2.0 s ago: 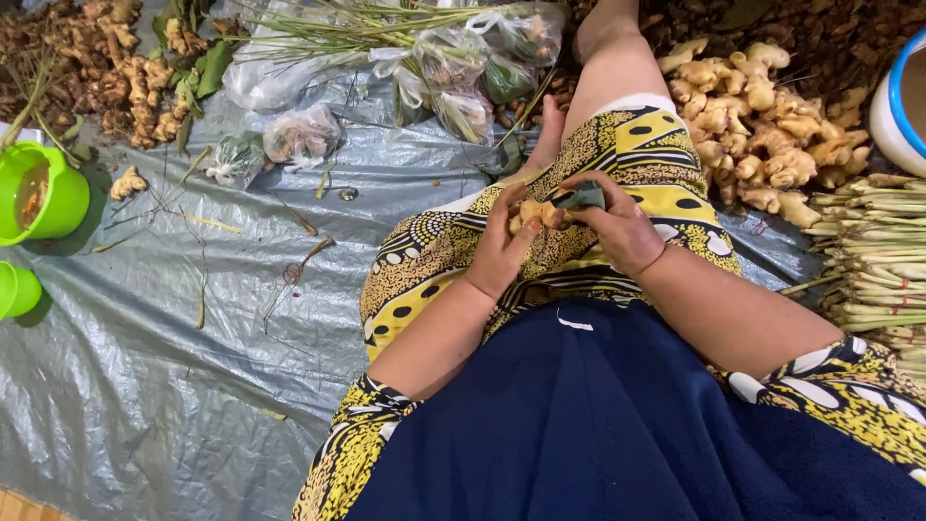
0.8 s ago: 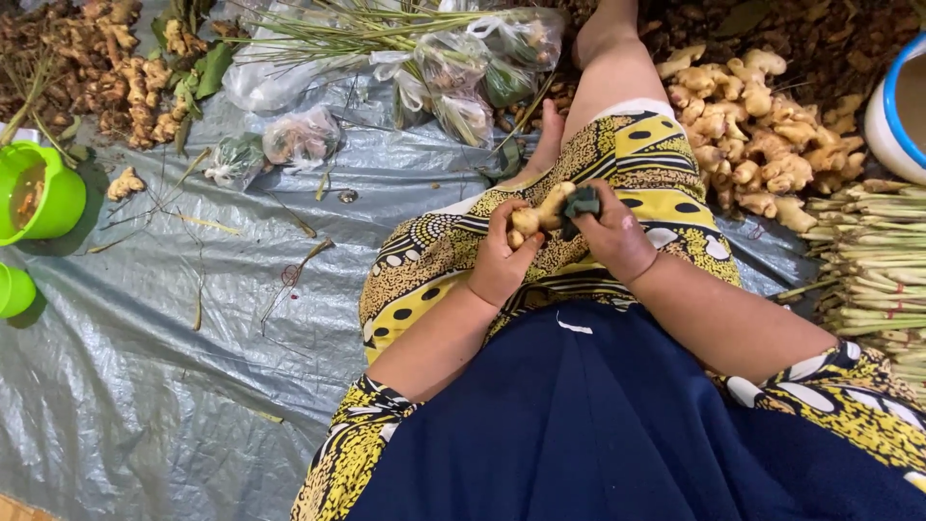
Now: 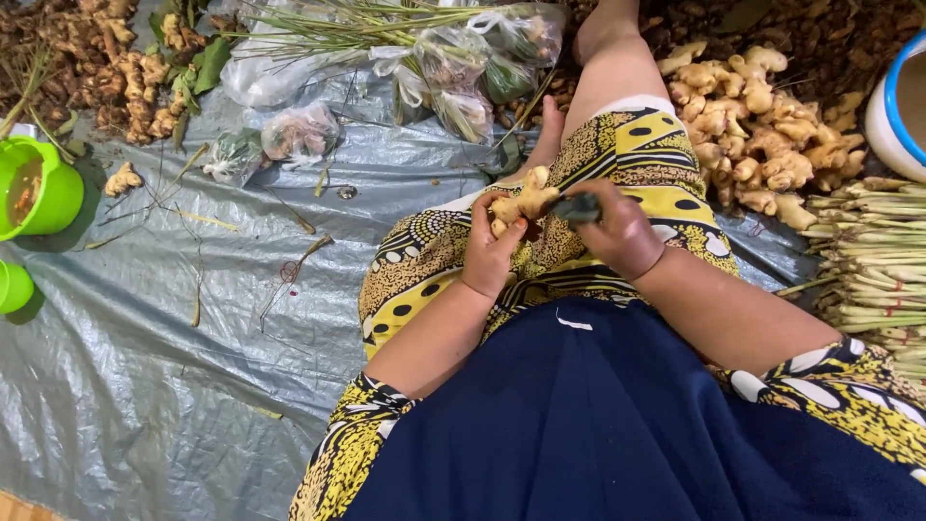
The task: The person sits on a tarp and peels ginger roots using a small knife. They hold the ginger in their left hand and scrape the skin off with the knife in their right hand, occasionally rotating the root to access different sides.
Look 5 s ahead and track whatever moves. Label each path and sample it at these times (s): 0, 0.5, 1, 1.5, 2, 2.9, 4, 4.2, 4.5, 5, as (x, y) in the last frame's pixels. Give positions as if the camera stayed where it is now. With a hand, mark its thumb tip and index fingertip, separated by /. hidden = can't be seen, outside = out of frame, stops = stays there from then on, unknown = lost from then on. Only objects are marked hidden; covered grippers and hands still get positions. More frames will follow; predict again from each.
small ginger root: (522, 203) (530, 206) (536, 210) (540, 212) (539, 212) (515, 197) (524, 202) (531, 215) (549, 215) (552, 218)
dark green scouring pad: (577, 208) (562, 227) (570, 230) (572, 232) (571, 232) (573, 216) (592, 204) (560, 215) (636, 161) (587, 188)
left hand: (524, 219)/(505, 194) (538, 229)/(518, 207) (541, 233)/(523, 212) (546, 235)/(527, 215) (544, 235)/(524, 215) (517, 219)/(502, 207) (525, 220)/(508, 207) (535, 230)/(522, 214) (547, 239)/(533, 217) (549, 238)/(547, 216)
right hand: (574, 218)/(566, 193) (559, 231)/(559, 204) (563, 228)/(564, 202) (566, 231)/(567, 211) (565, 234)/(565, 205) (574, 222)/(570, 184) (583, 195)/(591, 149) (556, 219)/(549, 168) (628, 158)/(636, 148) (571, 198)/(571, 186)

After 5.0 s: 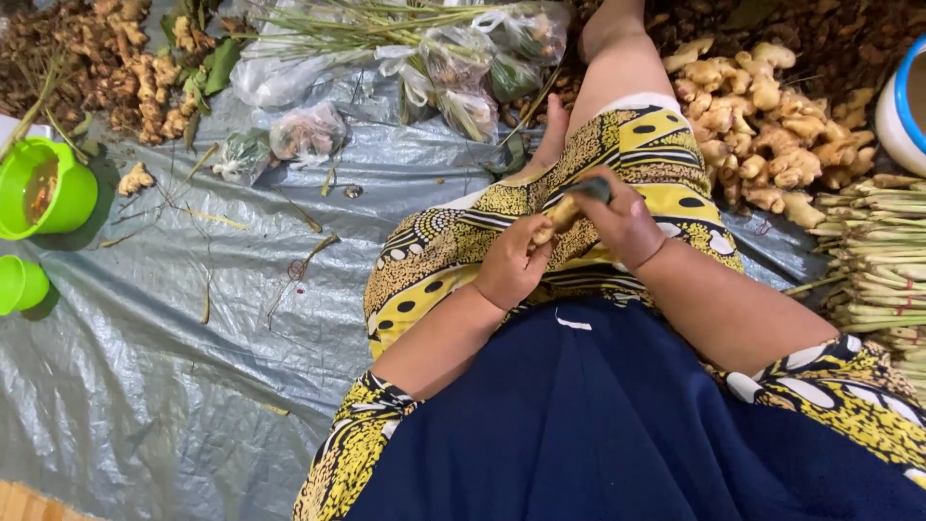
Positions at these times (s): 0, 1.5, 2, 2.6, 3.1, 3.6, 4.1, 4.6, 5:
small ginger root: (556, 219) (556, 209) (539, 205) (672, 4) outside outside hidden hidden hidden
dark green scouring pad: (590, 190) (577, 171) (581, 191) (741, 9) outside outside (739, 129) (795, 141) hidden
left hand: (552, 239)/(550, 217) (545, 227)/(544, 203) (539, 216)/(533, 194) (492, 171)/(502, 157) (490, 186)/(499, 173) (490, 184)/(501, 173) (482, 179)/(495, 176) (477, 194)/(503, 199) (505, 213)/(514, 211)
right hand: (575, 199)/(575, 187) (568, 164)/(546, 186) (569, 209)/(552, 170) (697, 26)/outside outside outside (724, 140)/(733, 118) (807, 119)/(796, 133) (743, 139)/(758, 133)

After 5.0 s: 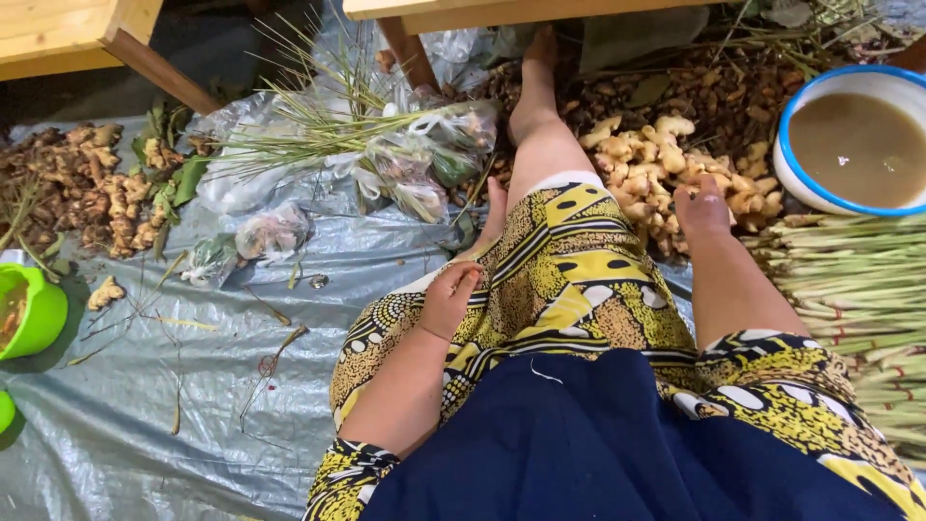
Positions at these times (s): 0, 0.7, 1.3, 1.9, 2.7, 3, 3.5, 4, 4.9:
dark green scouring pad: hidden hidden (642, 216) (567, 222) (534, 247) (545, 199) (502, 260) (534, 222) (545, 232)
large branched ginger root: (667, 142) (683, 139) (593, 178) (443, 300) (450, 308) (449, 300) (461, 313) (437, 304) (450, 304)
left hand: (472, 270)/(482, 268) (486, 276)/(493, 268) (489, 278)/(500, 262) (476, 290)/(500, 272) (506, 307)/(512, 299) (501, 301)/(509, 295) (513, 316)/(507, 313) (498, 298)/(504, 289) (493, 300)/(498, 295)
right hand: (675, 192)/(688, 186) (689, 175)/(687, 179) (616, 215)/(626, 198) (560, 208)/(566, 175) (532, 232)/(530, 244) (542, 207)/(534, 186) (499, 265)/(499, 253) (546, 225)/(534, 215) (544, 228)/(540, 215)

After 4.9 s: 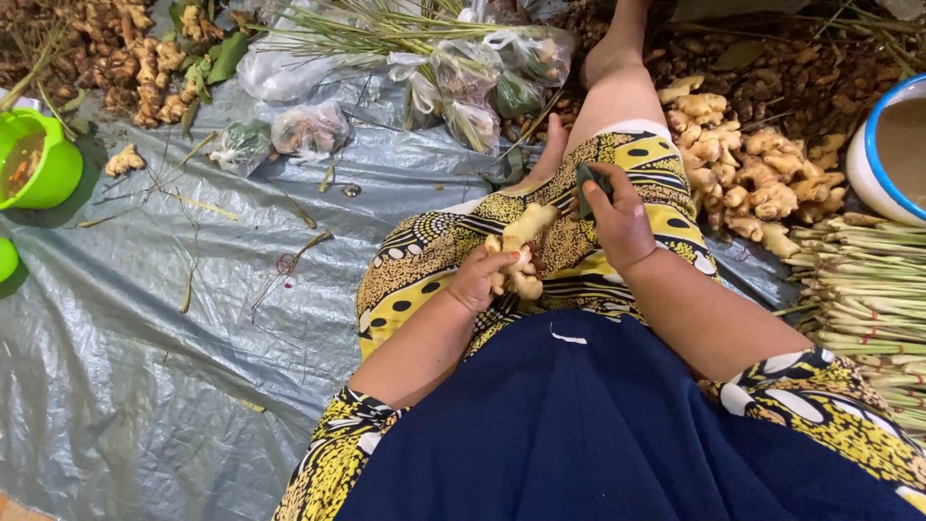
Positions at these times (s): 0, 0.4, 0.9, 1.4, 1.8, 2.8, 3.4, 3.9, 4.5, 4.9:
dark green scouring pad: (590, 187) (542, 232) (579, 212) (579, 217) (568, 221) (541, 243) (557, 242) (529, 223) (564, 204) (544, 227)
large branched ginger root: (519, 247) (515, 270) (525, 202) (523, 230) (516, 241) (504, 215) (512, 227) (527, 254) (543, 243) (551, 278)
left hand: (522, 250)/(527, 247) (503, 233)/(523, 250) (480, 227)/(495, 212) (520, 261)/(522, 238) (533, 275)/(532, 252) (538, 266)/(500, 205) (528, 280)/(513, 231) (536, 283)/(519, 248) (546, 301)/(534, 252) (542, 310)/(540, 256)
right hand: (592, 182)/(588, 167) (537, 238)/(527, 208) (562, 213)/(567, 189) (569, 230)/(561, 195) (565, 234)/(556, 202) (543, 255)/(528, 234) (540, 249)/(534, 232) (524, 239)/(524, 193) (551, 215)/(555, 173) (550, 238)/(534, 214)

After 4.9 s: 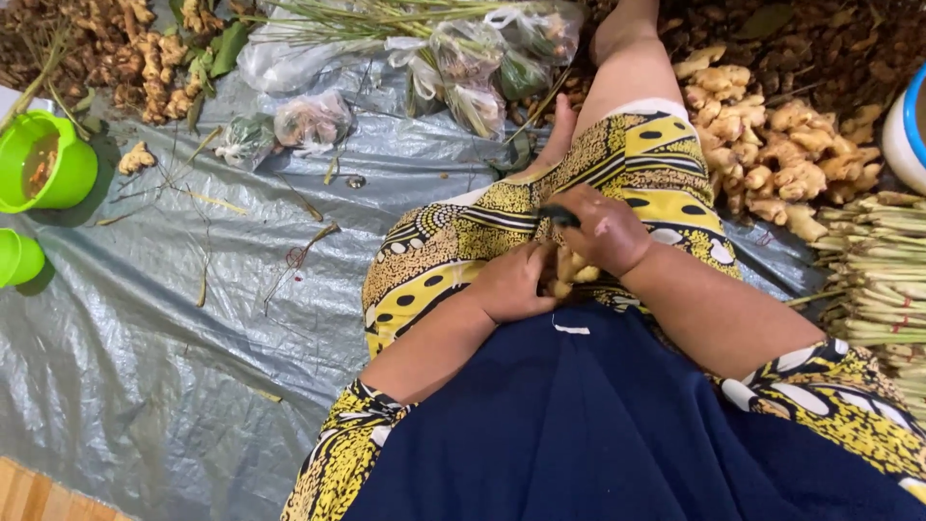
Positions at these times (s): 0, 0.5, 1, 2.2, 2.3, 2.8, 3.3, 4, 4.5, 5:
dark green scouring pad: (558, 216) (567, 202) (567, 205) (575, 206) (590, 183) (571, 221) (571, 196) (572, 192) (570, 209) (613, 175)
large branched ginger root: (566, 268) (531, 208) (533, 218) (537, 208) (525, 206) (523, 208) (506, 197) (525, 205) (536, 225) (531, 216)
left hand: (556, 302)/(554, 245) (549, 256)/(527, 229) (539, 257)/(537, 239) (540, 252)/(540, 234) (532, 246)/(533, 228) (532, 249)/(530, 227) (521, 232)/(520, 210) (532, 247)/(532, 230) (550, 265)/(546, 255) (536, 253)/(540, 243)
right hand: (565, 227)/(548, 202) (550, 219)/(560, 175) (553, 214)/(553, 187) (564, 211)/(559, 203) (580, 182)/(578, 172) (546, 221)/(551, 211) (561, 195)/(571, 200) (570, 212)/(554, 188) (562, 221)/(560, 207) (595, 183)/(589, 175)

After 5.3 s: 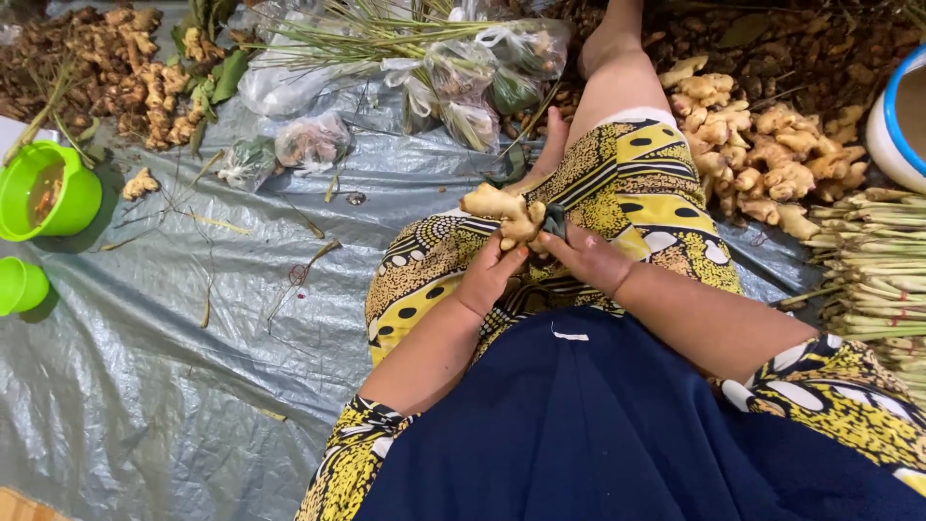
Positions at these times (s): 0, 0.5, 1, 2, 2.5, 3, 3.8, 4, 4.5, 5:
dark green scouring pad: (553, 221) (569, 221) (556, 234) (554, 226) (552, 239) stops
right hand: (544, 237)/(546, 243) (556, 231)/(560, 223) (538, 257)/(548, 246) (553, 236)/(549, 234) (539, 258)/(546, 246) (540, 253)/(544, 239) (541, 254)/(553, 241) (542, 259)/(552, 239) (542, 246)/(549, 245) (541, 251)/(547, 232)

